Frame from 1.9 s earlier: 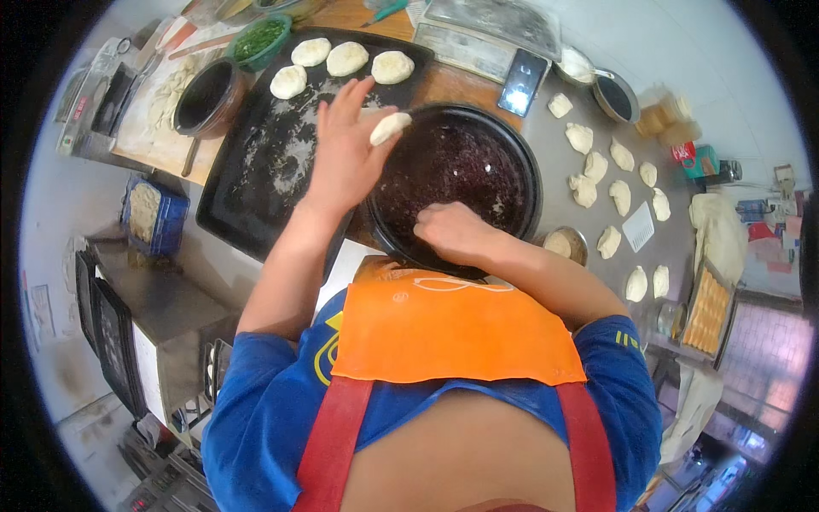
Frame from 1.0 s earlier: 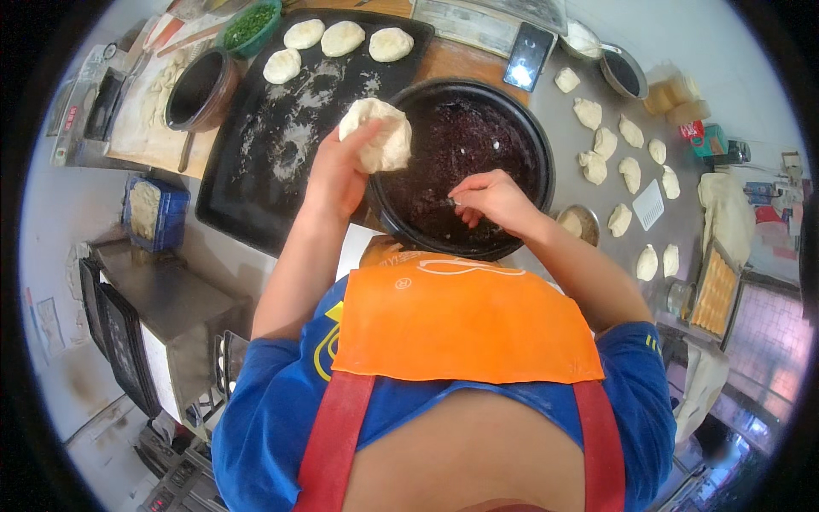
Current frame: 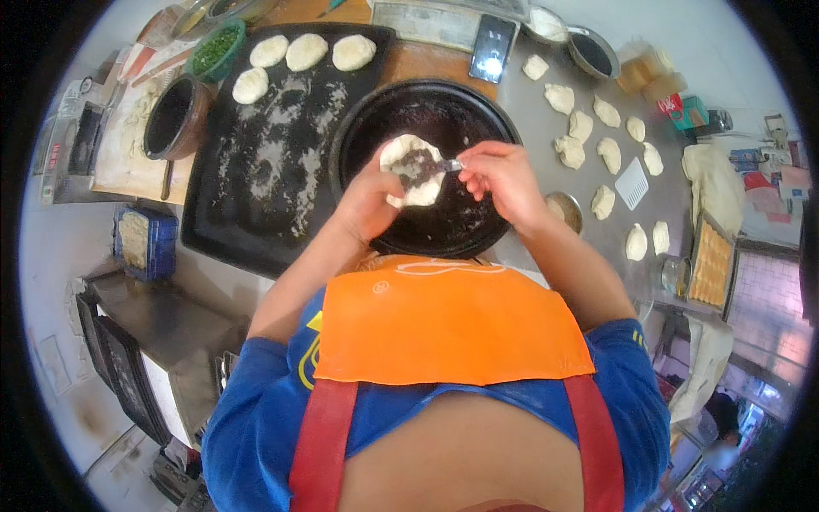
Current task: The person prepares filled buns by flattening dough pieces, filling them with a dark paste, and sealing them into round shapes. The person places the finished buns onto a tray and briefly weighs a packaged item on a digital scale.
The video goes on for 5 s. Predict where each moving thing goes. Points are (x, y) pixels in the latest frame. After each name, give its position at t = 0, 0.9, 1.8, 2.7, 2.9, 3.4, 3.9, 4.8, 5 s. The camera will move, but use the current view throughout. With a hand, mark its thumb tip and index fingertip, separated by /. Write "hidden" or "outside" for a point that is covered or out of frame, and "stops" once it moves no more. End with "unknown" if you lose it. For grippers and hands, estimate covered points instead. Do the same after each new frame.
white dough piece (filled bun): (412, 170) (366, 156) (344, 170) (405, 163) (396, 147) (415, 170) (415, 168) (421, 161) (420, 149)
metal spoon: (438, 166) (425, 203) hidden (458, 171) (453, 208) (447, 152) (442, 172) (466, 192) (471, 196)
left hand: (404, 193)/(422, 141) (365, 157)/(362, 126) (339, 147)/(358, 146) (406, 140)/(413, 135) (396, 122)/(405, 116) (393, 135)/(426, 141) (401, 137)/(423, 139) (411, 116)/(442, 133) (392, 112)/(425, 116)
right hand: (469, 158)/(463, 159) (439, 206)/(437, 202) (434, 186)/(428, 184) (490, 177)/(486, 176) (465, 211)/(461, 209) (474, 177)/(474, 166) (484, 174)/(478, 176) (441, 160)/(448, 149) (425, 187)/(427, 156)

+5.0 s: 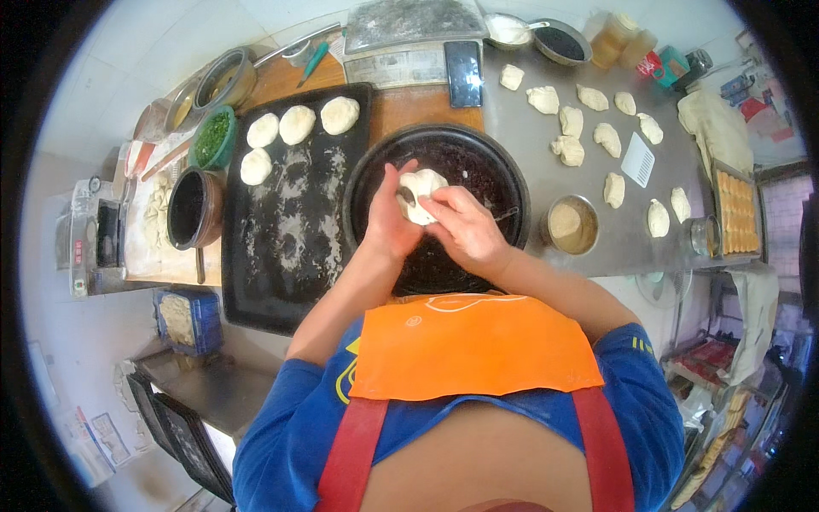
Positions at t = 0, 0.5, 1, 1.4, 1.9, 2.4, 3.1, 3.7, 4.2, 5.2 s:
white dough piece (filled bun): (421, 196) (439, 192) (436, 184) (449, 190) (462, 188) (569, 202) (532, 210) (263, 170) (271, 175) (250, 205)
left hand: (387, 167)/(419, 162) (393, 150)/(435, 157) (402, 152)/(389, 126) (419, 157)/(454, 153) (424, 149)/(468, 154) (491, 131)/(489, 118) (464, 177)/(509, 189) (232, 260)/(241, 254) (298, 297)/(279, 284) (280, 301)/(266, 288)
right hand: (434, 232)/(428, 203) (465, 177)/(461, 174) (459, 184)/(455, 171) (462, 191)/(452, 167) (469, 185)/(470, 170) (558, 212)/(562, 180) (549, 240)/(533, 162) (279, 171)/(281, 131) (294, 181)/(286, 150) (340, 197)/(356, 189)

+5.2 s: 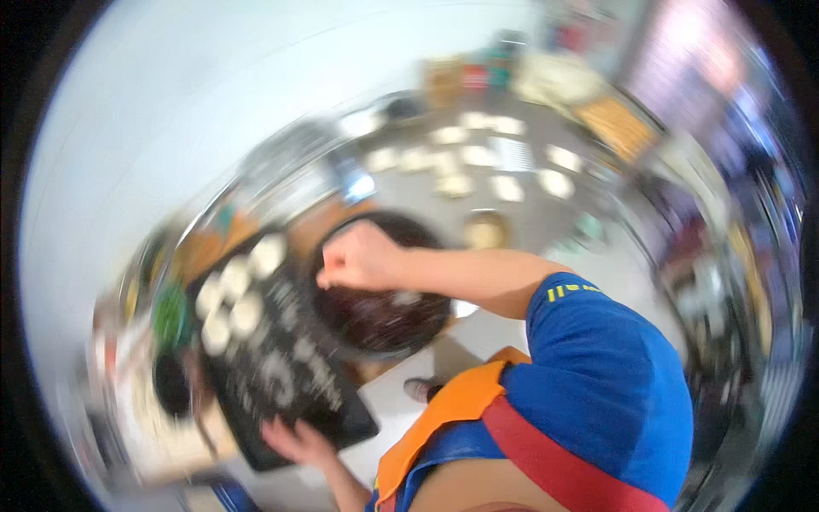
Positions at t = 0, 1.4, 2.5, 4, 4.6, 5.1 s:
clear plastic bag: hidden (703, 306) (745, 304) (756, 291) stops
left hand: (301, 414)/(283, 406) (705, 275)/(705, 272) (739, 311)/(738, 312) (752, 297)/(751, 298) (745, 289)/(740, 293) (752, 273)/(750, 277)
right hand: (325, 279)/(335, 270) (696, 312)/(698, 314) (748, 323)/(747, 319) (763, 298)/(763, 290) (728, 293)/(728, 293) (755, 287)/(752, 282)

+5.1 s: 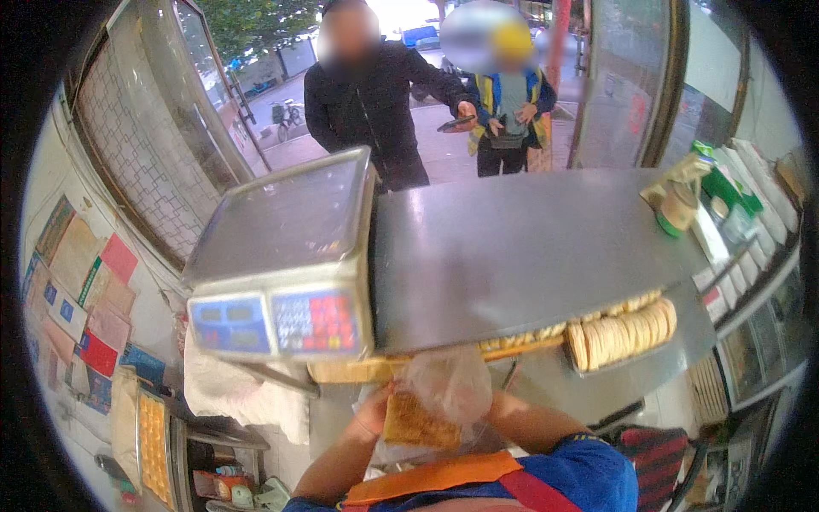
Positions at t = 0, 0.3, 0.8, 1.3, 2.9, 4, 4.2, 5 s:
clear plastic bag: (442, 390) (392, 428) (293, 187) (293, 187) (299, 177) (213, 151) (258, 146) hidden
golden flatbread piece: (420, 422) (416, 446) (285, 207) (285, 207) (307, 201) (224, 175) (265, 167) hidden
left hand: (391, 385)/(407, 381) (327, 455)/(319, 443) (259, 463)/(256, 447) (327, 451)/(326, 435) (264, 207)/(270, 174) (173, 90)/(180, 95) (238, 53)/(245, 55) (254, 368)/(266, 336)
right hand: (436, 386)/(419, 384) (426, 404)/(417, 385) (320, 118)/(340, 106) outside unknown

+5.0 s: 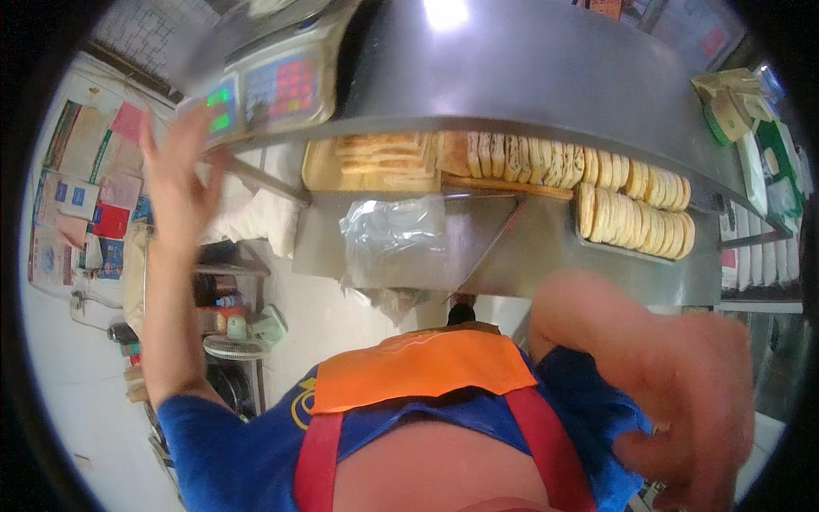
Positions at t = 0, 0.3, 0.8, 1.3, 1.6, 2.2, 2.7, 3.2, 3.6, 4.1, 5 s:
white dough piece: hidden hidden (177, 436) (177, 436) (177, 436) (177, 436) (177, 436) (177, 436) (177, 436) (183, 444) (186, 500)
yellow-handled pastry brush: hidden hidden hidden (169, 373) (169, 373) (176, 371) (171, 441) (160, 390) (159, 399) (159, 399) hidden
left hand: (208, 148)/(218, 108) (288, 425)/(278, 413) (304, 510)/(297, 508) outside outside (204, 496)/(203, 492) (158, 448)/(160, 438) (162, 450)/(167, 440) (159, 462)/(158, 451) (172, 475)/(175, 465) (181, 500)/(186, 494)
right hand: (727, 387)/(665, 391) outside outside (239, 460)/(241, 456) (214, 428)/(207, 419) (175, 378)/(173, 369) (167, 430)/(168, 431) (163, 389)/(160, 383) (174, 474)/(162, 462) (183, 446)/(181, 438) (174, 493)/(181, 495)

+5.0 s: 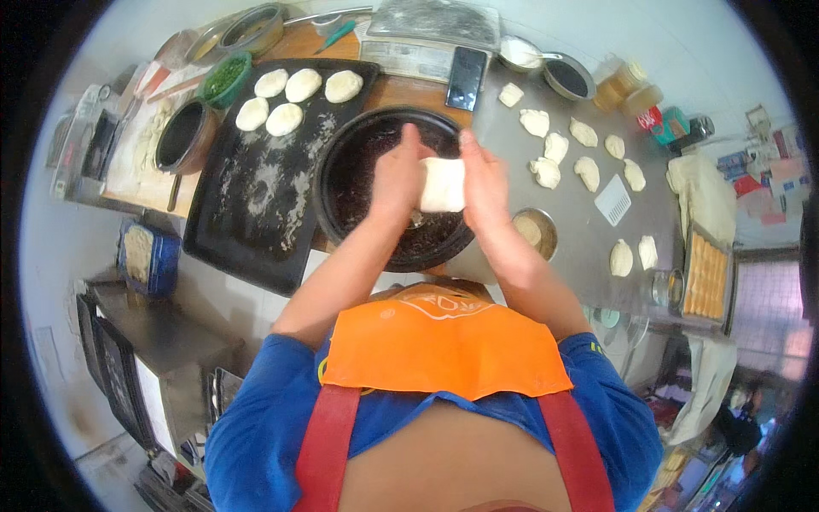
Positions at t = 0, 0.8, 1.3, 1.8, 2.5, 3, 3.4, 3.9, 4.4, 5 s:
white dough piece: (442, 184) (397, 162) (325, 139) (322, 156) (331, 172) (370, 182) (372, 184) (346, 171) (374, 181) (372, 184)
metal spoon: hidden (409, 205) (436, 218) (384, 194) (410, 210) (395, 155) (403, 186) (405, 224) (387, 175) (402, 185)
left hand: (410, 129)/(432, 158) (353, 142)/(381, 158) (305, 115)/(336, 118) (304, 135)/(334, 133) (323, 160)/(338, 153) (349, 162)/(378, 155) (359, 161)/(381, 161) (339, 151)/(355, 147) (353, 159)/(384, 156) (360, 161)/(381, 162)
right hand: (467, 133)/(449, 156) (403, 119)/(399, 144) (459, 205)/(459, 202) (388, 199)/(387, 195) (429, 194)/(423, 200) (416, 175)/(413, 163) (428, 181)/(425, 183) (418, 219)/(417, 221) (407, 197)/(397, 182) (434, 186)/(429, 182)

